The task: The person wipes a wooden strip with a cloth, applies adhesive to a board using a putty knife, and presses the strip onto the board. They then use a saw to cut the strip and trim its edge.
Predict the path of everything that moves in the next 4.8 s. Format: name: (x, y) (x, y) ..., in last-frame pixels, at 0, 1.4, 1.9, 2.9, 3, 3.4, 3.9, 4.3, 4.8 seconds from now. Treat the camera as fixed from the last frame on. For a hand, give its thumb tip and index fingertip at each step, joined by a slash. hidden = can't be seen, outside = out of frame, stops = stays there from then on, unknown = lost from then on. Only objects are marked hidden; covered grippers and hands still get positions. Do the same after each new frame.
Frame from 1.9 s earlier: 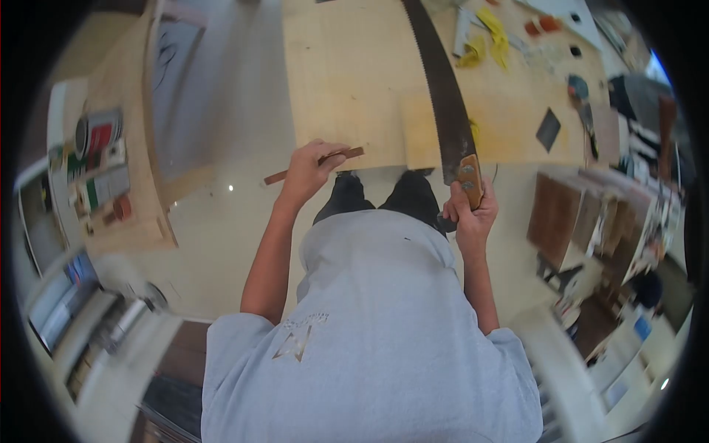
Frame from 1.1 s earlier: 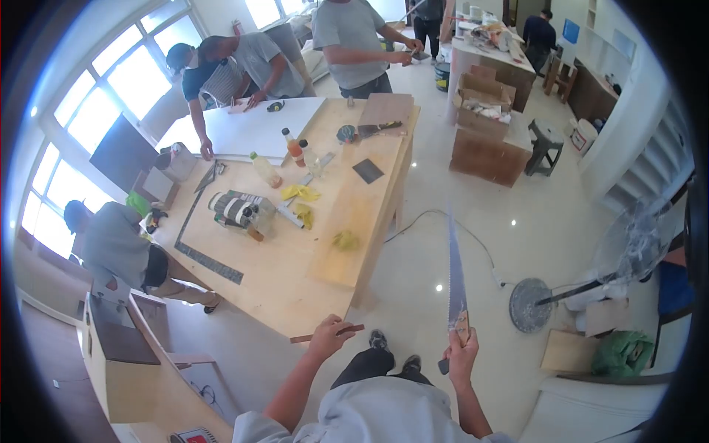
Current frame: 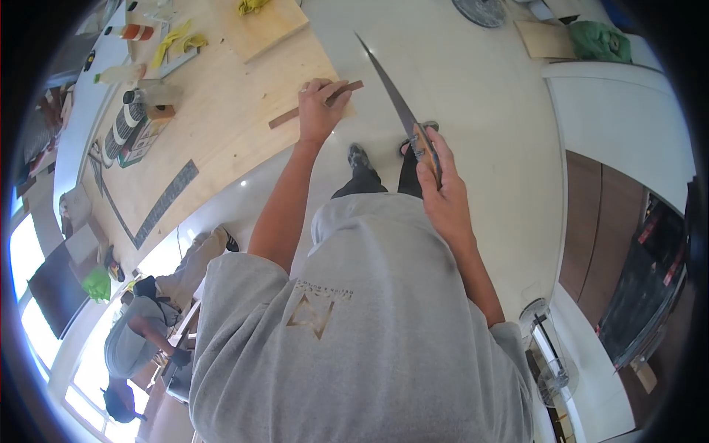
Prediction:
hand saw with wooden handle: (408, 120) (364, 126) (360, 124) (359, 115) (355, 106) (361, 117) (358, 113) (347, 88) (365, 112)
thin dark brown wooden strip: (316, 104) (311, 117) stops
left hand: (349, 94)/(346, 84) (346, 106)/(346, 97) stops
right hand: (422, 166)/(429, 135) (379, 171)/(379, 134) (374, 176)/(373, 133) (377, 167)/(371, 130) (372, 153)/(367, 116) (379, 171)/(378, 128) (378, 168)/(376, 124) (361, 129)/(358, 95) (384, 151)/(385, 118)

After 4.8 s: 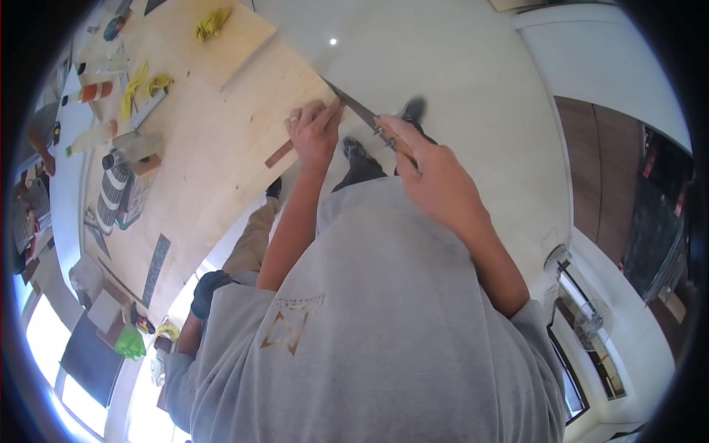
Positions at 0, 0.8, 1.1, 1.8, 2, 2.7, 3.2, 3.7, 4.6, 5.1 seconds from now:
hand saw with wooden handle: (370, 119) (351, 106) (343, 95) (363, 106) (368, 107) (373, 113) (356, 101) (313, 47) (288, 34) (282, 25)
thin dark brown wooden strip: (307, 133) (308, 132) (307, 133) (308, 132) (309, 133) (309, 131) (302, 125) (262, 82) stops
left hand: (340, 112)/(340, 101) (340, 113)/(340, 103) (340, 113)/(340, 102) (340, 113)/(341, 103) (341, 115)/(343, 104) (341, 112)/(342, 100) (335, 105)/(335, 94) (292, 56)/(291, 47) stops
right hand: (400, 157)/(391, 121) (371, 143)/(366, 106) (368, 140)/(359, 107) (385, 148)/(377, 112) (395, 160)/(385, 122) (389, 163)/(390, 120) (380, 162)/(376, 112) (338, 92)/(328, 53) (313, 73)/(305, 41) (305, 58)/(296, 32)

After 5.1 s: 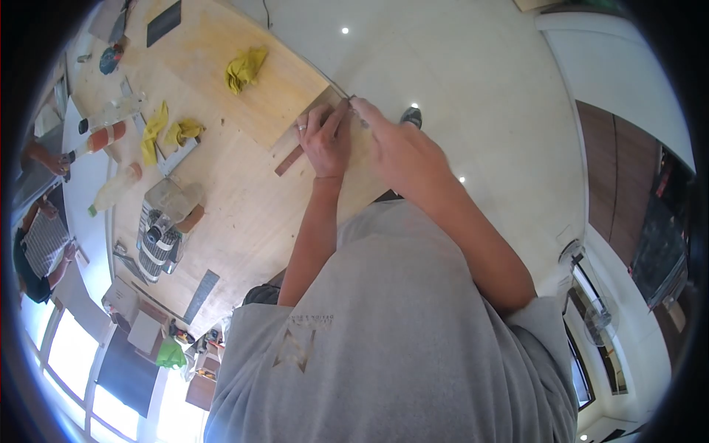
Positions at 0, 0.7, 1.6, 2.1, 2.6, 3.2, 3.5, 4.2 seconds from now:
hand saw with wooden handle: (349, 99) (354, 99) (376, 119) (445, 87) (521, 109) (653, 123) (622, 73) outside
thin dark brown wooden strip: (316, 136) (315, 136) (314, 138) (310, 142) (299, 167) stops
left hand: (347, 114)/(347, 105) (348, 115)/(347, 105) (350, 117)/(347, 107) (346, 117)/(341, 107) (338, 5)/outside unknown
right hand: (381, 149)/(366, 108) (386, 149)/(370, 108) (408, 172)/(393, 134) (493, 156)/(489, 128) (570, 145)/(552, 153) (673, 165)/(679, 200) (656, 112)/(664, 141) unknown

